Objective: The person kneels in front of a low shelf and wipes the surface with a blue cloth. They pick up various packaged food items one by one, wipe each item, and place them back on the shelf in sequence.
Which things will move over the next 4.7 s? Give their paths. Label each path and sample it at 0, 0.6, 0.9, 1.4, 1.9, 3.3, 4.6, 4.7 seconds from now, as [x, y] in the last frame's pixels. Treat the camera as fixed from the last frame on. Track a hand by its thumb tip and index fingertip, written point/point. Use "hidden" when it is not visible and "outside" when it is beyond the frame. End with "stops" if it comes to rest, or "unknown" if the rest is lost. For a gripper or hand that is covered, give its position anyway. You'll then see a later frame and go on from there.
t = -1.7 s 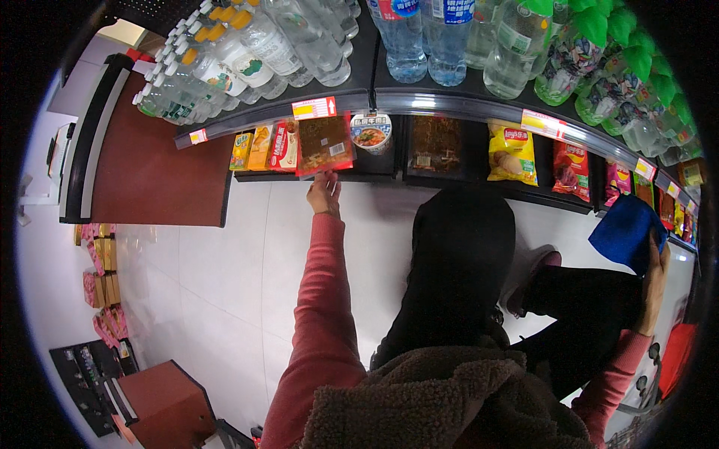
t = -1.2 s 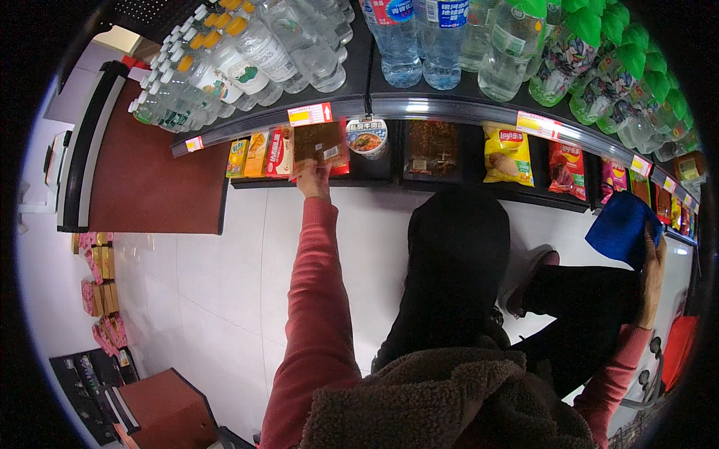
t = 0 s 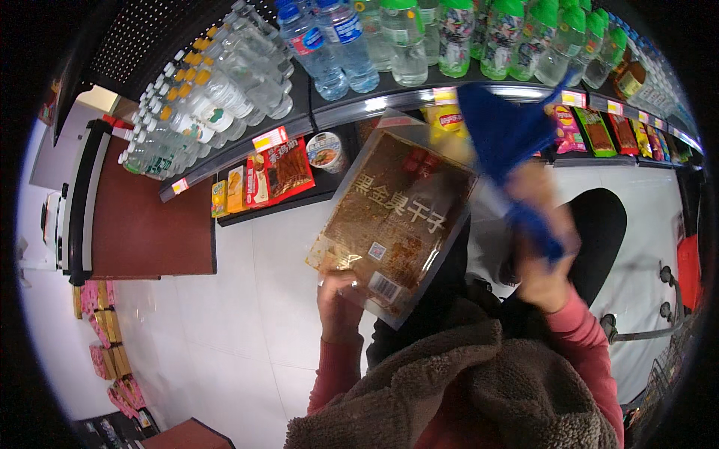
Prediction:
blue cloth: [506, 140] [410, 132] [365, 207] [543, 180] [618, 175] [625, 185] [620, 181] [618, 180]
clear packet of brown dried tofu: [395, 218] [402, 223] [414, 204] [362, 205] [378, 156] [387, 155] stops
left hand: [342, 277]/[343, 257] [361, 253]/[378, 244] [377, 259]/[373, 240] [336, 247]/[340, 239] [369, 183]/[368, 174] [385, 174]/[390, 175] [285, 187]/[286, 188] [285, 183]/[283, 183]
right hand: [523, 225]/[514, 188] [438, 184]/[409, 144] [394, 254]/[361, 231] [573, 184]/[572, 167] [639, 186]/[644, 167] [650, 203]/[647, 172] [644, 199]/[643, 171] [642, 195]/[642, 170]

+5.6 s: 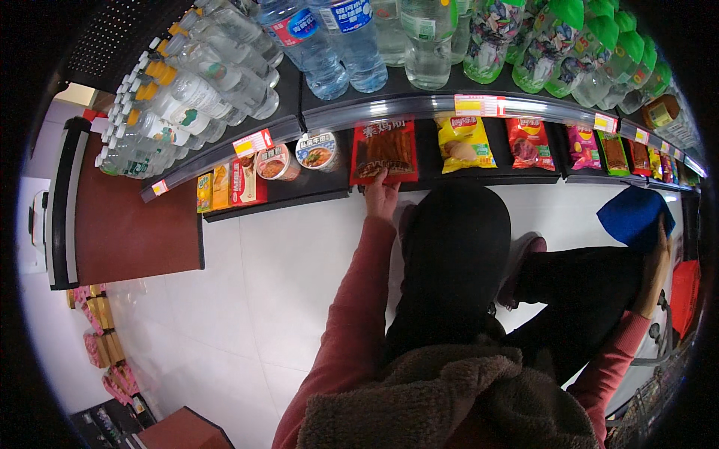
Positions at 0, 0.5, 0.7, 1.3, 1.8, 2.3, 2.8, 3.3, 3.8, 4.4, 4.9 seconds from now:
blue cloth: [634, 217] [637, 223] [639, 222] [637, 220] [632, 215] [639, 212] [623, 211] [625, 200] [628, 203] [633, 201] [637, 240]
red packet of spicy snack sticks: [384, 150] [387, 152] [387, 153] [387, 150] [399, 151] stops
yellow Lay's chip bag: [464, 144] [464, 144] [464, 144] [464, 144] [464, 144] [464, 144] [464, 144] [461, 153] [467, 148] [397, 202] [540, 244]
left hand: [382, 169]/[377, 162] [384, 171]/[381, 168] [387, 176]/[381, 171] [385, 173]/[385, 174] [392, 184]/[395, 189] [438, 159]/[423, 160] [462, 145]/[424, 127] [451, 141]/[437, 131] [445, 150]/[445, 144] [375, 215]/[378, 205] [482, 266]/[479, 226]
right hand: [655, 238]/[661, 213] [661, 252]/[664, 220] [662, 250]/[663, 219] [660, 242]/[662, 217] [656, 234]/[660, 213] [664, 207]/[648, 194] [650, 194]/[639, 190] [649, 184]/[638, 182] [652, 188]/[640, 185] [659, 193]/[645, 185] [619, 292]/[627, 263]

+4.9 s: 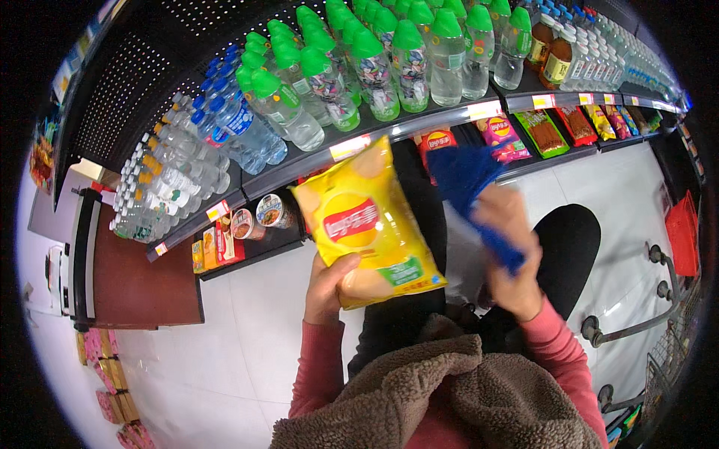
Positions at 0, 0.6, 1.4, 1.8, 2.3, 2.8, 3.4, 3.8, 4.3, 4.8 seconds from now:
blue cloth: [472, 189] [370, 167] [436, 227] [435, 193] [407, 192] [409, 197] [412, 203] [450, 193] [517, 195] [504, 193]
yellow Lay's chip bag: [366, 228] [367, 248] [255, 219] [260, 186] [253, 217] [238, 223] [245, 263] [320, 221] [379, 187] [388, 185]
left hand: [351, 261]/[352, 235] [373, 257]/[356, 220] [252, 235]/[241, 219] [270, 225]/[240, 208] [250, 257]/[234, 249] [270, 272]/[229, 263] [241, 285]/[243, 277] [322, 233]/[317, 227] [372, 184]/[369, 178] [379, 176]/[364, 172]
right hand: [477, 245]/[467, 214] [394, 208]/[360, 172] [448, 218]/[440, 223] [431, 180]/[435, 184] [406, 204]/[402, 192] [382, 200]/[380, 193] [414, 219]/[407, 209] [445, 188]/[449, 187] [521, 182]/[515, 166] [514, 181]/[506, 168]

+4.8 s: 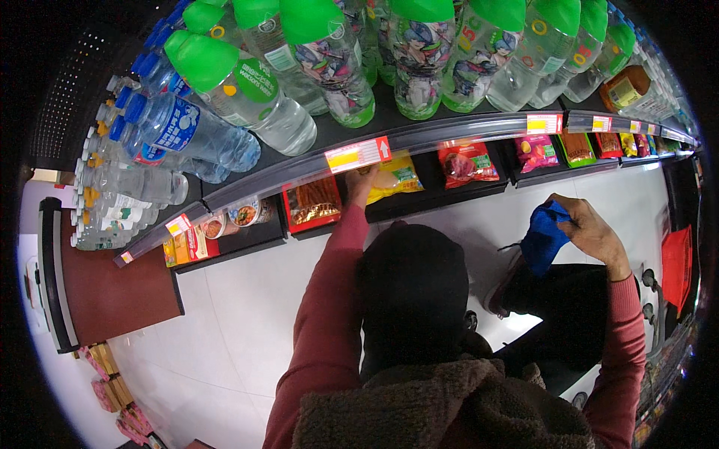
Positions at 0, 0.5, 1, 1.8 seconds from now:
blue cloth: [545, 236] [539, 236] [537, 223] [576, 298]
left hand: [380, 163]/[361, 153] [409, 187]/[388, 155] [397, 189]/[386, 174] [356, 231]/[378, 224]
right hand: [559, 226]/[552, 204] [553, 227]/[545, 209] [544, 208]/[542, 197] [606, 280]/[586, 276]

